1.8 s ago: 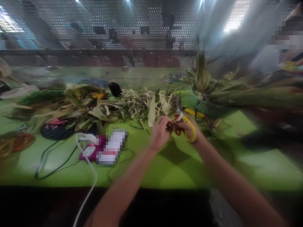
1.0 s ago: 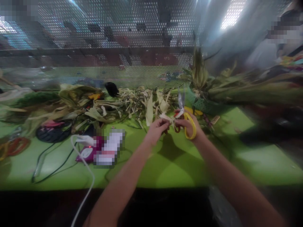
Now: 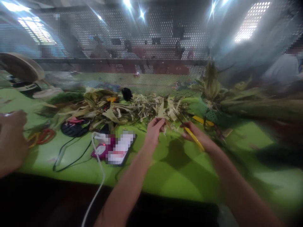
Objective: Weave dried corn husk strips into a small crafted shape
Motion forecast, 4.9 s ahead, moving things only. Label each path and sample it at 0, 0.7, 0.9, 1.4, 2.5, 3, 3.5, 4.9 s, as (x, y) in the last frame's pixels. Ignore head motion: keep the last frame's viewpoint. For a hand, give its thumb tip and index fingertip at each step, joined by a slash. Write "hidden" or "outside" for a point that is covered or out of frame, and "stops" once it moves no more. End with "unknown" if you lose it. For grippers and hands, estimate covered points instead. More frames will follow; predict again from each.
yellow and red handled scissors: (186, 128) (187, 129) (186, 129) (191, 126) (194, 122) (185, 131) (185, 131) (182, 131)
small woven corn husk piece: (163, 123) (165, 123) (165, 123) (174, 128) (172, 126) (166, 123) (167, 124) (161, 122)
left hand: (165, 119)/(164, 121) (168, 121)/(166, 123) (167, 121)/(166, 122) (180, 129)/(176, 127) (173, 125)/(169, 125) (167, 120)/(163, 121) (169, 121)/(164, 122) (160, 118)/(155, 119)
right hand: (181, 136)/(181, 127) (180, 135)/(181, 131) (180, 135)/(183, 132) (182, 129)/(186, 122) (186, 127)/(190, 119) (179, 134)/(176, 128) (180, 133)/(176, 128) (178, 132)/(177, 131)

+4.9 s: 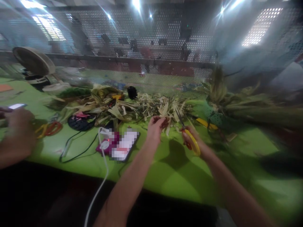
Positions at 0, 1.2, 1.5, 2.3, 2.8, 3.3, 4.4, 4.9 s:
yellow and red handled scissors: (187, 132) (184, 134) (184, 134) (186, 134) (186, 137) (193, 144) stops
small woven corn husk piece: (165, 122) (161, 121) (163, 120) (166, 123) (165, 122) (177, 125) (183, 129) (184, 130)
left hand: (165, 118)/(160, 118) (161, 117)/(157, 117) (164, 118)/(161, 117) (170, 122)/(167, 121) (166, 120)/(164, 119) (177, 128)/(174, 125) (183, 128)/(179, 129) (186, 133)/(182, 131)
right hand: (182, 133)/(181, 131) (178, 137)/(181, 136) (181, 137)/(180, 135) (182, 135)/(182, 136) (184, 139)/(184, 136) (197, 123)/(191, 126) (182, 134)/(184, 133) (187, 129)/(189, 132)

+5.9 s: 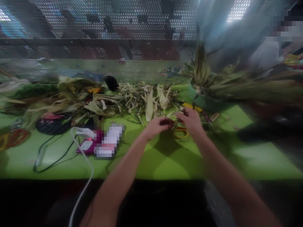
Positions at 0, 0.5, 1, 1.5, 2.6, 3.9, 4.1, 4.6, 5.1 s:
left hand: (173, 127)/(174, 124) (172, 128)/(172, 126) (168, 120)/(167, 121) (163, 112)/(166, 120) (166, 116)/(162, 113) (165, 116)/(164, 115) (168, 117)/(168, 118) (169, 124)/(168, 123) (171, 120)/(170, 119)
right hand: (175, 113)/(181, 116) (176, 111)/(181, 113) (173, 115)/(177, 112) (173, 115)/(176, 112) (173, 115)/(178, 114) (173, 116)/(175, 114) (172, 117)/(174, 115) (172, 116)/(172, 117) (173, 114)/(176, 117)

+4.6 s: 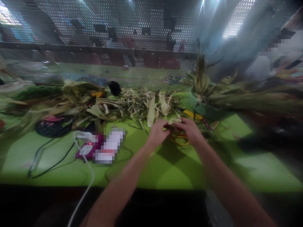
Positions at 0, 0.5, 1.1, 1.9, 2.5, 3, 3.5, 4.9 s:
yellow and red handled scissors: (177, 137) (177, 137) (177, 137) (177, 137) (171, 134) (177, 131) (172, 127) (173, 126)
small woven corn husk piece: (174, 122) (173, 123) (172, 123) (171, 124) (156, 116) (144, 112) (152, 115) (155, 115)
left hand: (170, 130)/(169, 129) (173, 127)/(172, 126) (170, 122)/(169, 124) (173, 126)/(173, 121) (157, 115)/(157, 114) (143, 109)/(142, 111) (154, 113)/(153, 114) (156, 114)/(155, 115)
right hand: (174, 123)/(174, 124) (175, 121)/(178, 124) (173, 122)/(176, 125) (171, 124)/(171, 123) (177, 138)/(174, 133) (179, 137)/(173, 125) (175, 131)/(170, 128) (171, 126)/(171, 126)

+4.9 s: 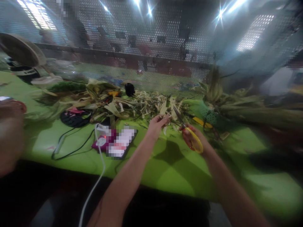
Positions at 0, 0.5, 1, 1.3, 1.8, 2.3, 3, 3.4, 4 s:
yellow and red handled scissors: (187, 129) (184, 139) (186, 143) stops
small woven corn husk piece: (167, 118) (159, 116) (176, 124) (178, 127) (182, 125) (179, 125) (180, 125) (183, 126) (185, 127)
left hand: (169, 117)/(167, 118) (161, 115)/(159, 111) (177, 124)/(174, 120) (180, 128)/(177, 124) (182, 126)/(179, 126) (181, 125)/(176, 129) (180, 124)/(177, 127) (185, 131)/(182, 129) (187, 131)/(185, 130)
right hand: (183, 130)/(181, 130) (185, 143)/(182, 139) (183, 130)/(183, 127) (181, 132)/(181, 133) (187, 130)/(186, 131) (182, 130)/(182, 131) (181, 130)/(183, 129) (187, 126)/(188, 129) (187, 126)/(190, 130)

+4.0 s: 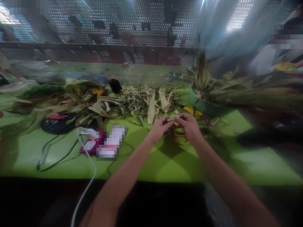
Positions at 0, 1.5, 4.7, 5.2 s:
small woven corn husk piece: (173, 119) (167, 118) (182, 109) (180, 114)
left hand: (175, 122)/(174, 121) (165, 115)/(163, 116) (171, 103)/(172, 104) (151, 111)/(150, 110)
right hand: (175, 117)/(179, 120) (169, 123)/(168, 122) (185, 114)/(183, 113) (179, 117)/(180, 116)

